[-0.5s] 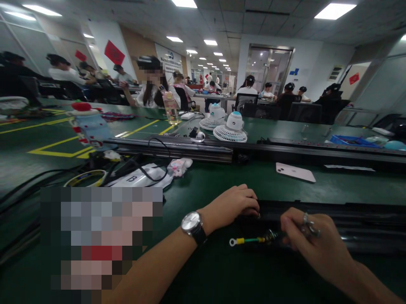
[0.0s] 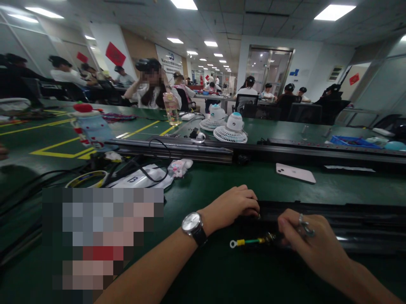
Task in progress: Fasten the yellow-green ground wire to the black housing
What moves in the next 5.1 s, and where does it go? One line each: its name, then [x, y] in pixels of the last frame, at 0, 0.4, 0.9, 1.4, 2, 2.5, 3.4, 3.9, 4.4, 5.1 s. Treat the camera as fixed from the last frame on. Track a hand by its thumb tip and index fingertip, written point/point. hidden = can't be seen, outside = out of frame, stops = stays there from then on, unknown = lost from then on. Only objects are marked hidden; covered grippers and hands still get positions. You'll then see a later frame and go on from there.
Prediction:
silver wrench: [296, 231] [295, 230] [295, 231] [294, 231] [296, 231] [294, 226] [290, 218] [284, 213] [296, 222] [292, 227]
left hand: [259, 216]/[259, 217] [259, 217]/[259, 217] [256, 213]/[258, 216] [258, 221]/[258, 217] [257, 225]/[258, 222] [258, 224]/[258, 220] [259, 218]/[257, 217] stops
right hand: [281, 221]/[285, 239] [281, 221]/[285, 238] [281, 223]/[283, 238] [278, 227]/[281, 241] [277, 234]/[280, 238] unknown

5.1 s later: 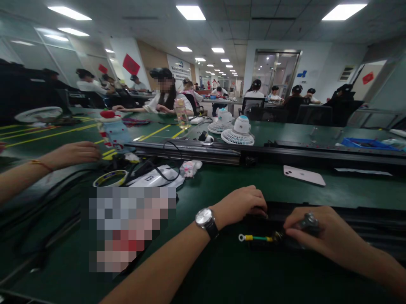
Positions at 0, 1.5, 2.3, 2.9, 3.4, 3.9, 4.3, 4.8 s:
silver wrench: [301, 225] [305, 228] [301, 221] [303, 223] [304, 220] [305, 220] [298, 221] [290, 213]
right hand: [290, 232]/[287, 236] [292, 235]/[289, 233] [292, 226]/[287, 231] [295, 229]/[289, 233] [298, 228]/[290, 227] [295, 230]/[291, 231] [296, 234]/[291, 235] [285, 224]/[283, 223]

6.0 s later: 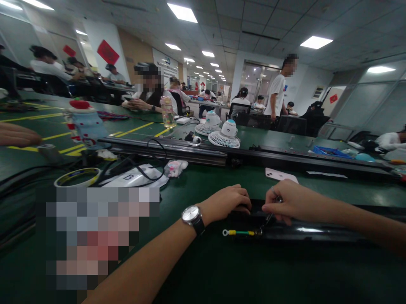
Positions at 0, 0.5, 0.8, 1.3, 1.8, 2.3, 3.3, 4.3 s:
silver wrench: [270, 214] [268, 214] [269, 212] [262, 210] [262, 212] [267, 217] [270, 205] [277, 202]
left hand: [251, 213]/[252, 212] [250, 213]/[252, 212] [250, 210]/[254, 210] [252, 213]/[252, 212] [250, 212]/[249, 212] [251, 213]/[252, 213] [249, 203]/[249, 207] [244, 199]/[247, 200]
right hand: [263, 211]/[273, 220] [260, 210]/[270, 219] [261, 212]/[270, 218] [264, 213]/[265, 216] [268, 218]/[271, 223] [278, 224]/[270, 231] [267, 213]/[260, 212] [269, 204]/[267, 206]

